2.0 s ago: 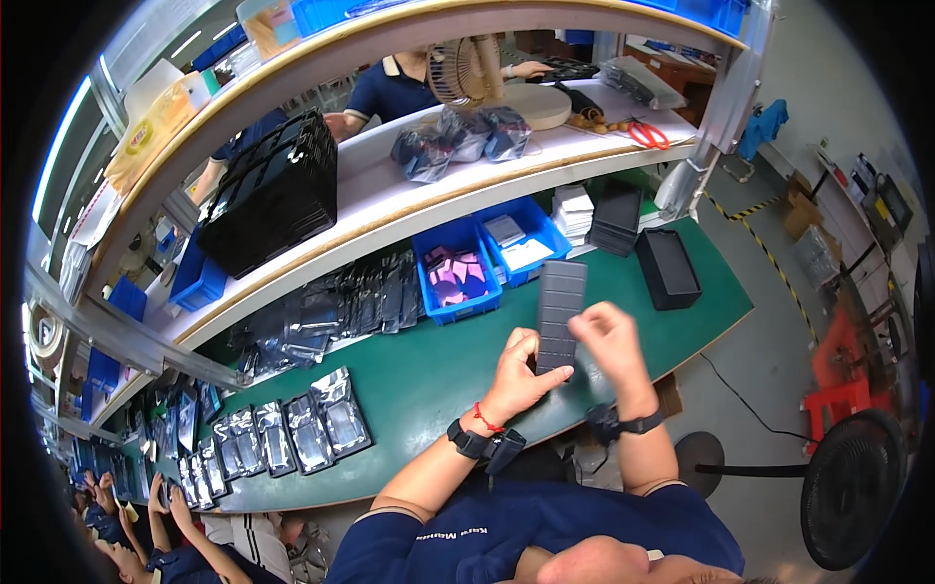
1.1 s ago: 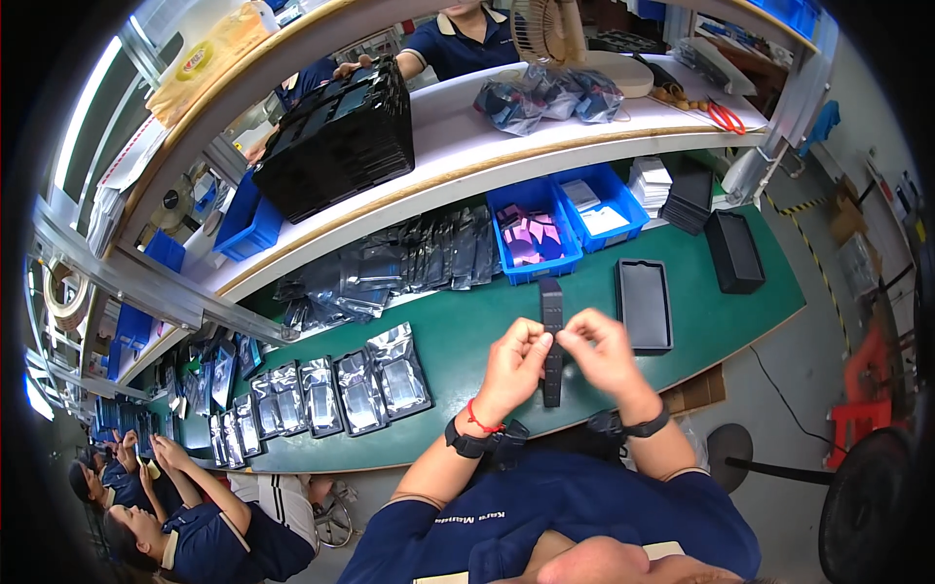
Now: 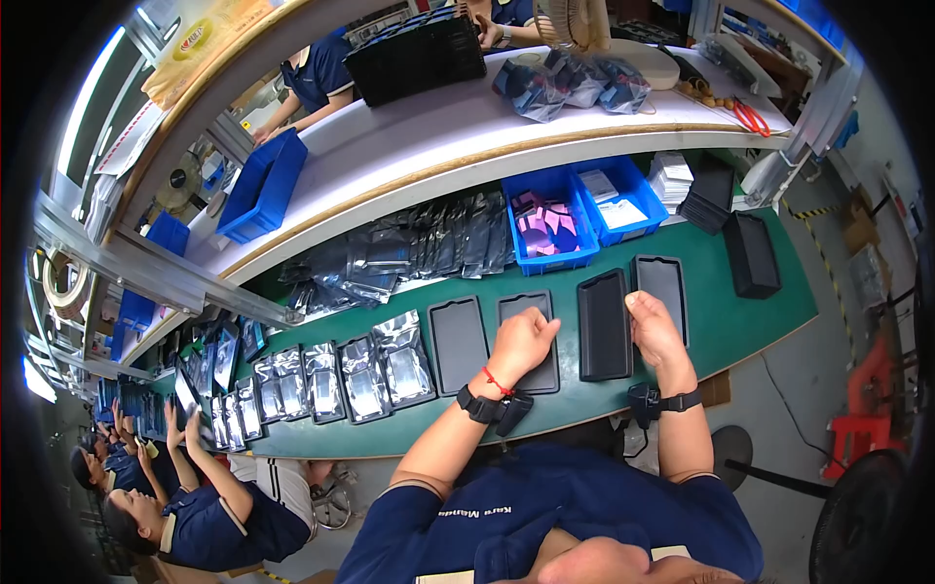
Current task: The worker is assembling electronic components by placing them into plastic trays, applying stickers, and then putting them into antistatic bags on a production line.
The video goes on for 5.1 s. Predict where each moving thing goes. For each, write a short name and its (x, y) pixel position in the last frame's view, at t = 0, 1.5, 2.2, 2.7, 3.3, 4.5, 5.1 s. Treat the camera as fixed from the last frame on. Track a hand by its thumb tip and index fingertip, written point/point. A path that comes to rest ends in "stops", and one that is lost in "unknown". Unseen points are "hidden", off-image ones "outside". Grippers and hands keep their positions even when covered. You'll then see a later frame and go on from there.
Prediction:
black plastic tray: (459, 345) (459, 345) (459, 345) (459, 345) (459, 345) (459, 345) (380, 371)
black plastic tray: (529, 343) (479, 343) (479, 343) (479, 343) (479, 343) (479, 343) (441, 366)
black plastic tray: hidden (605, 319) (580, 331) stops
black plastic tray: hidden hidden hidden (698, 307) (703, 302) (601, 319) (601, 319)
black plastic tray: hidden hidden hidden hidden hidden (715, 296) (667, 303)
black plastic tray: (603, 324) (678, 318) (713, 315) (729, 299) (733, 291) stops
tray with silver antistatic bag: (405, 361) (405, 361) (405, 361) (405, 361) (405, 361) (405, 361) (336, 386)
left hand: (558, 326)/(539, 324) (630, 312)/(616, 321) (678, 315)/(661, 326) (702, 298)/(692, 313) (707, 301)/(695, 314) (599, 333)/(581, 286) (431, 364)/(393, 327)
right hand: (625, 296)/(619, 306) (694, 317)/(698, 323) (735, 310)/(732, 316) (751, 285)/(746, 291) (729, 295)/(730, 297) (715, 306)/(738, 262) (659, 332)/(677, 285)

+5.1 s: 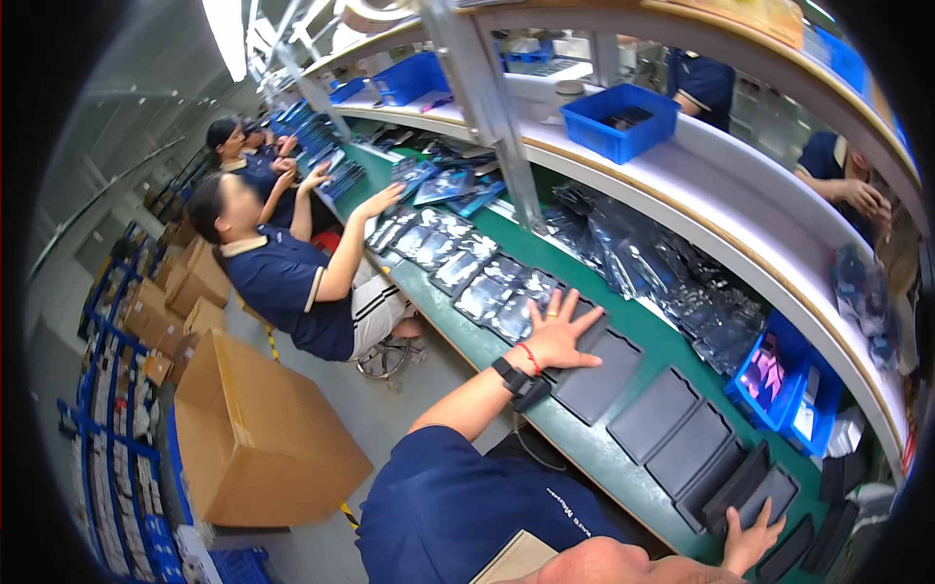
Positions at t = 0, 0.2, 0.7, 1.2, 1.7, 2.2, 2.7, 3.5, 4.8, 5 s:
black plastic tray: (562, 333) (518, 316) (520, 308) stops
black plastic tray: (599, 375) (551, 347) stops
black plastic tray: (653, 415) (653, 415) (653, 415) (603, 366) stops
black plastic tray: (690, 448) (690, 448) (655, 415) (640, 391) stops
black plastic tray: (711, 482) (711, 482) (711, 482) (680, 420) (687, 426) stops
black plastic tray: (765, 501) (753, 470) (765, 501) (754, 489) stops
black plastic tray: hidden hidden hidden hidden (793, 531) (785, 532) (795, 517) (761, 511) stops
bunch of pink and black stickers: hidden hidden hidden hidden hidden hidden hidden hidden (624, 376) (600, 383)
tray with silver antistatic bag: (523, 308) (485, 282) stops
left hand: (592, 366)/(594, 311) (550, 339)/(550, 287) (635, 496)/(675, 472) (644, 492)/(680, 468) (770, 552)/(773, 544) (778, 543)/(772, 538) (779, 563)/(784, 556) (687, 538)/(717, 527) (632, 392)/(653, 386) (588, 393)/(607, 388)
right hand: (732, 513)/(773, 496) (715, 487)/(759, 474) (760, 518)/(775, 506) (780, 549)/(795, 555) (766, 556)/(775, 559) (786, 577)/(784, 577) (770, 570)/(793, 563) (791, 445)/(809, 429) (641, 372)/(640, 371) (611, 322)/(607, 326)

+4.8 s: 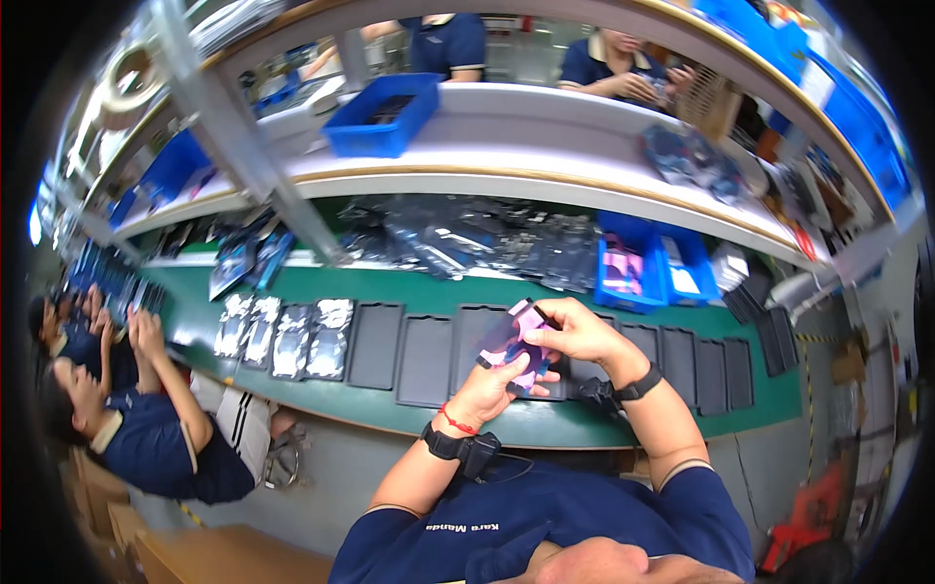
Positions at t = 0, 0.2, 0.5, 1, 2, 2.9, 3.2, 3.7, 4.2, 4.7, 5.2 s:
bunch of pink and black stickers: (514, 347) (495, 366) (399, 393) (405, 370) (471, 345) (587, 348) (585, 336) hidden hidden hidden hidden
bunch of pink and black stickers: hidden hidden hidden hidden hidden hidden hidden hidden (618, 270) (629, 268) (665, 377)
pink and black sticker: hidden (458, 318) (391, 326) (378, 342) stops
pink and black sticker: hidden hidden hidden hidden hidden hidden (651, 361) (641, 379) stops
left hand: (531, 357)/(546, 340) (491, 381)/(504, 366) (401, 401)/(409, 386) (400, 378)/(403, 360) (480, 353)/(475, 334) (586, 361)/(590, 353) (587, 348)/(594, 349) (635, 377)/(638, 365) (616, 355)/(616, 355) (616, 355)/(616, 353) (665, 384)/(675, 380)
right hand: (529, 336)/(527, 335) (475, 307)/(473, 312) (393, 304)/(402, 296) (421, 351)/(423, 344) (500, 338)/(506, 312) (596, 352)/(605, 346) (646, 351)/(653, 348) (690, 357)/(699, 350) (616, 279)/(627, 258) (634, 264)/(641, 254) (691, 350)/(685, 337)

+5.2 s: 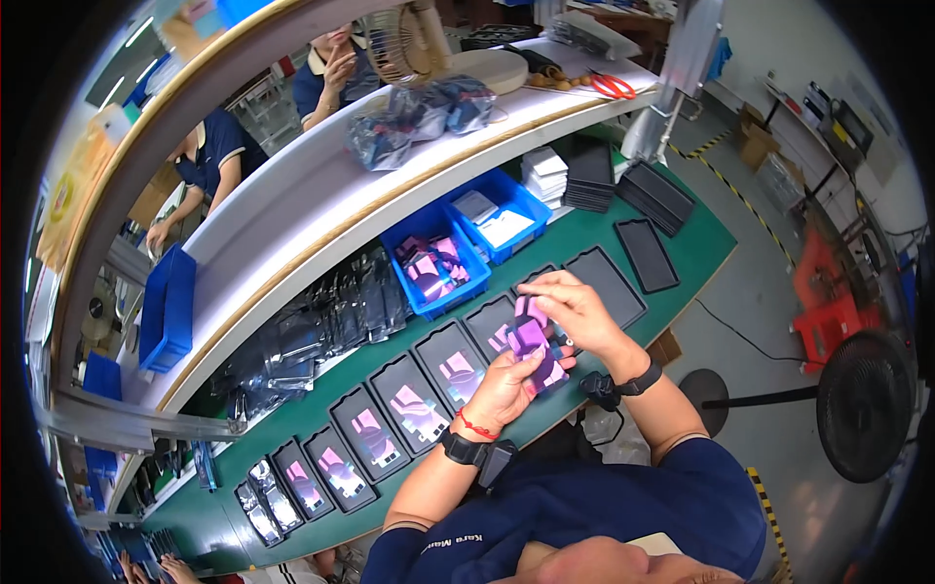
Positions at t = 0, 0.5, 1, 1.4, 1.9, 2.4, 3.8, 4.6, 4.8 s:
black plastic tray: (646, 255) (646, 255) (646, 255) (627, 265) (635, 267) stops
bunch of pink and black stickers: (535, 345) (540, 338) (419, 260) hidden hidden hidden hidden hidden hidden
pink and black sticker: hidden hidden (659, 255) (650, 262) (637, 273) stops
left hand: (537, 352)/(551, 335) (556, 339)/(553, 322) (435, 270)/(422, 250) (430, 265)/(400, 225) (455, 314)/(434, 279) (424, 361)/(419, 348) (396, 396)/(392, 389) stops
right hand: (542, 300)/(528, 291) (573, 304)/(588, 277) (661, 244)/(666, 241) (621, 257)/(635, 231) (473, 199)/(467, 174) (505, 237)/(512, 208) (436, 208)/(423, 186) (461, 197)/(450, 178) (465, 194)/(456, 176)

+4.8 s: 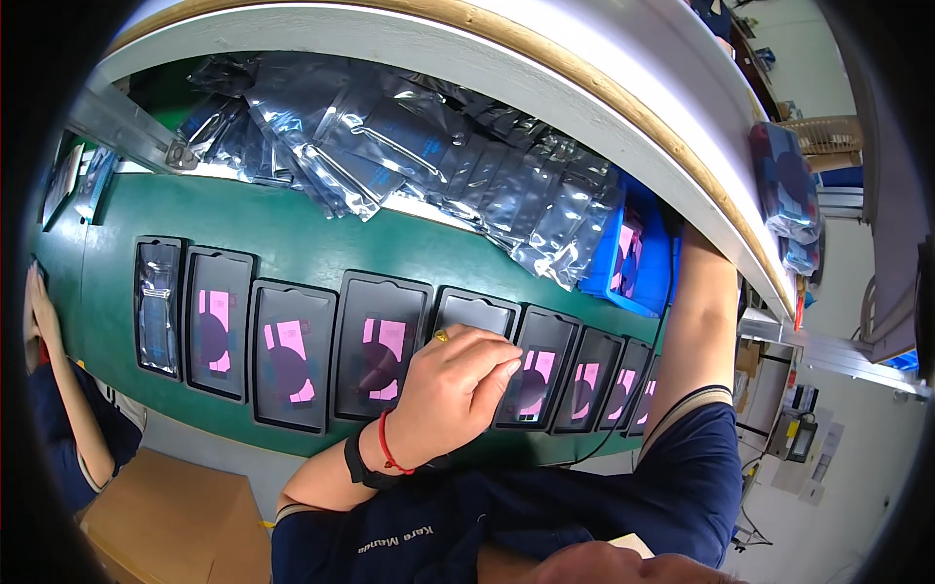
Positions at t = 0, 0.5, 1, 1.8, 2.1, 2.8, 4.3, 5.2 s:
stack of white cards: hidden hidden hidden (656, 250) (657, 253) (460, 368) (270, 377) (397, 370)
left hand: (512, 365)/(514, 355) (511, 359)/(513, 352) (503, 340)/(504, 334) (585, 281)/(601, 267) (596, 296)/(619, 276) (466, 379)/(479, 338) (283, 383)/(270, 354) (397, 378)/(405, 347)
right hand: (665, 205)/(678, 187) (677, 187)/(688, 173) (709, 226)/(723, 217) (646, 266)/(662, 238) (656, 263)/(669, 247) (480, 370)/(494, 368) (309, 361)/(331, 352) (445, 363)/(447, 367)

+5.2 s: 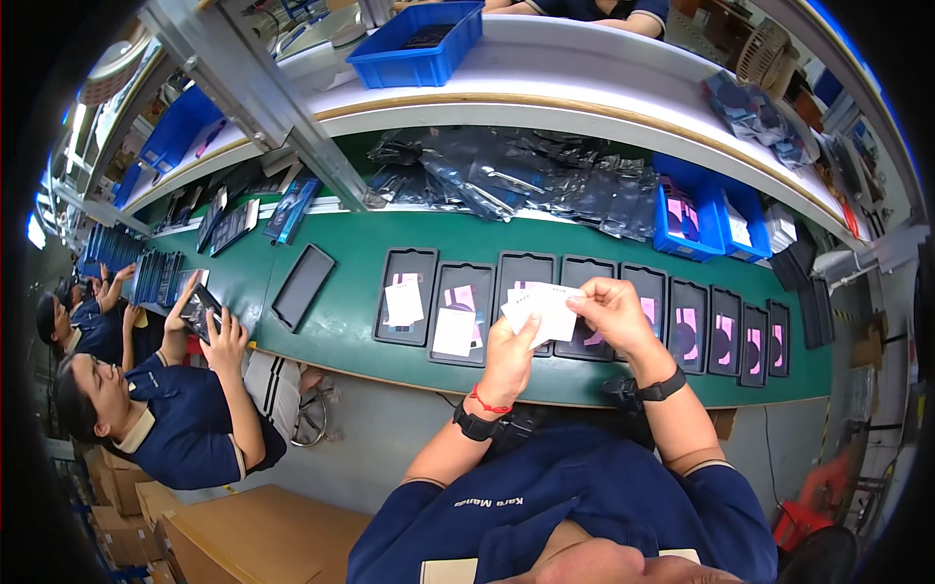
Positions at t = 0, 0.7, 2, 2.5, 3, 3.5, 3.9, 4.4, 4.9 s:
stack of white cards: (538, 312) (576, 306) hidden hidden hidden hidden hidden hidden hidden
white card: hidden (648, 319) (681, 323) stops
white card: hidden hidden hidden hidden hidden (771, 245) (757, 343) stops
left hand: (538, 315)/(542, 298) (585, 312)/(591, 299) (700, 382)/(717, 350) (679, 400)/(700, 368) (697, 377)/(712, 353) (690, 367)/(702, 349) (699, 385)/(708, 371) (642, 362)/(646, 349) (634, 363)/(639, 350)
right hand: (569, 302)/(572, 308) (643, 308)/(642, 318) (727, 333)/(733, 340) (722, 232)/(723, 224) (716, 226)/(726, 209) (754, 262)/(775, 232) (753, 286)/(769, 268) (720, 231)/(727, 215) (729, 217)/(732, 216)

